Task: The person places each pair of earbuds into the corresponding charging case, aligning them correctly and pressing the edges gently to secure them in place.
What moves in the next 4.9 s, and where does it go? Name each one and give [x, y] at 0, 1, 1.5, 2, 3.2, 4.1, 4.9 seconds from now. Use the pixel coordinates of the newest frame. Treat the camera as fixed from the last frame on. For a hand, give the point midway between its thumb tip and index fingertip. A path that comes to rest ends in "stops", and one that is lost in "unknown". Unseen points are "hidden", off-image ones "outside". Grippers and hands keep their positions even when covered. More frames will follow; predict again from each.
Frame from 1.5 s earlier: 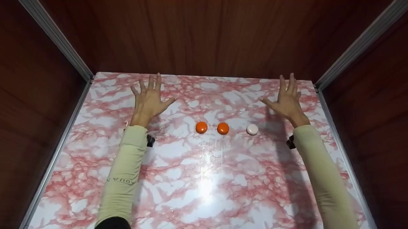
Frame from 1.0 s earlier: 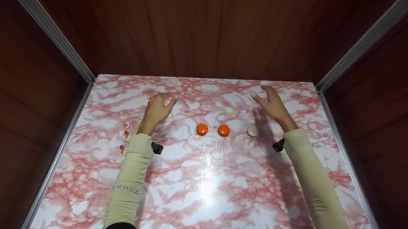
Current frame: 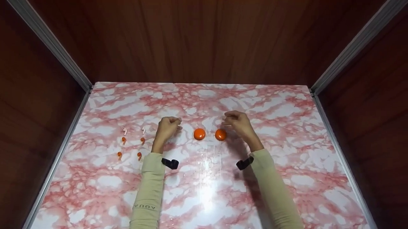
left hand: [184, 117] [195, 129] [199, 132] [198, 132] [198, 126] stops
right hand: [228, 114] [208, 128] [205, 131] [202, 129] [203, 127] [203, 129] [203, 130]

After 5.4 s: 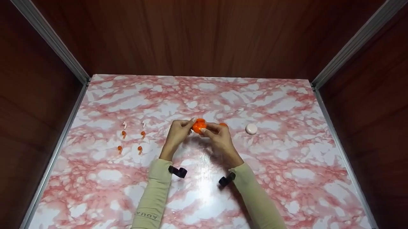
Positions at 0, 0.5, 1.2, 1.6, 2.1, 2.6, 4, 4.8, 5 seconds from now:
left hand: [199, 122] [199, 121] [180, 117] [161, 119] [137, 127] [124, 136] [122, 149] [127, 139] [133, 134]

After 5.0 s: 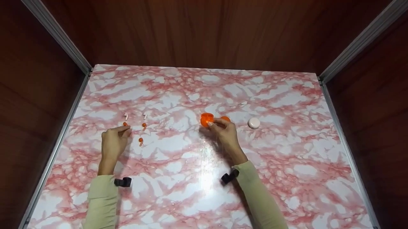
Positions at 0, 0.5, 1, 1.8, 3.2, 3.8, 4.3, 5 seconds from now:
orange earbud: hidden [149, 128] [162, 122] [177, 120] [203, 115] hidden hidden hidden
left hand: [134, 126] [152, 119] [163, 116] [179, 113] [205, 110] [205, 111] [205, 114] [204, 115]

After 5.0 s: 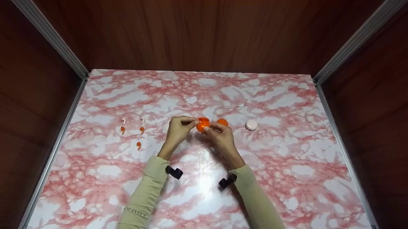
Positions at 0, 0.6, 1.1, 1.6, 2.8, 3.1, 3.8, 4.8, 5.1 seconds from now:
orange earbud: [139, 145] [139, 145] [139, 145] [139, 145] [139, 145] hidden hidden [151, 138] [161, 133]
left hand: [202, 118] [193, 114] [173, 113] [153, 122] [142, 143] [143, 144] [141, 144] [156, 130] [164, 125]

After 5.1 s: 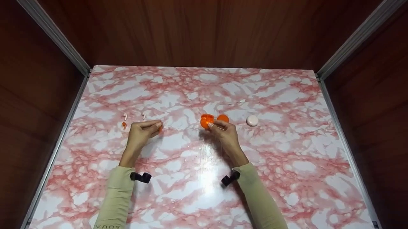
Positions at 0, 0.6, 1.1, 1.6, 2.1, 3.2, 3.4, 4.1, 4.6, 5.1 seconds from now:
orange earbud: [161, 128] [183, 115] [195, 112] [202, 114] [207, 117] hidden hidden hidden hidden hidden
left hand: [165, 120] [185, 110] [196, 108] [204, 108] [209, 110] [213, 113] [213, 113] [213, 118] [210, 113] [205, 113]

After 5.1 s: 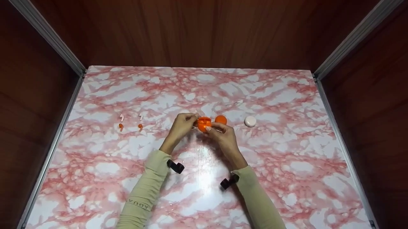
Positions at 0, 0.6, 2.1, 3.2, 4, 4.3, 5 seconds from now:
round orange charging case: [204, 124] [204, 124] [200, 124] [189, 120] [188, 118] [188, 119] [192, 119]
left hand: [203, 114] [204, 116] [201, 118] [189, 116] [187, 115] [186, 114] [197, 108]
right hand: [210, 124] [210, 124] [206, 121] [195, 117] [195, 114] [195, 114] [219, 106]

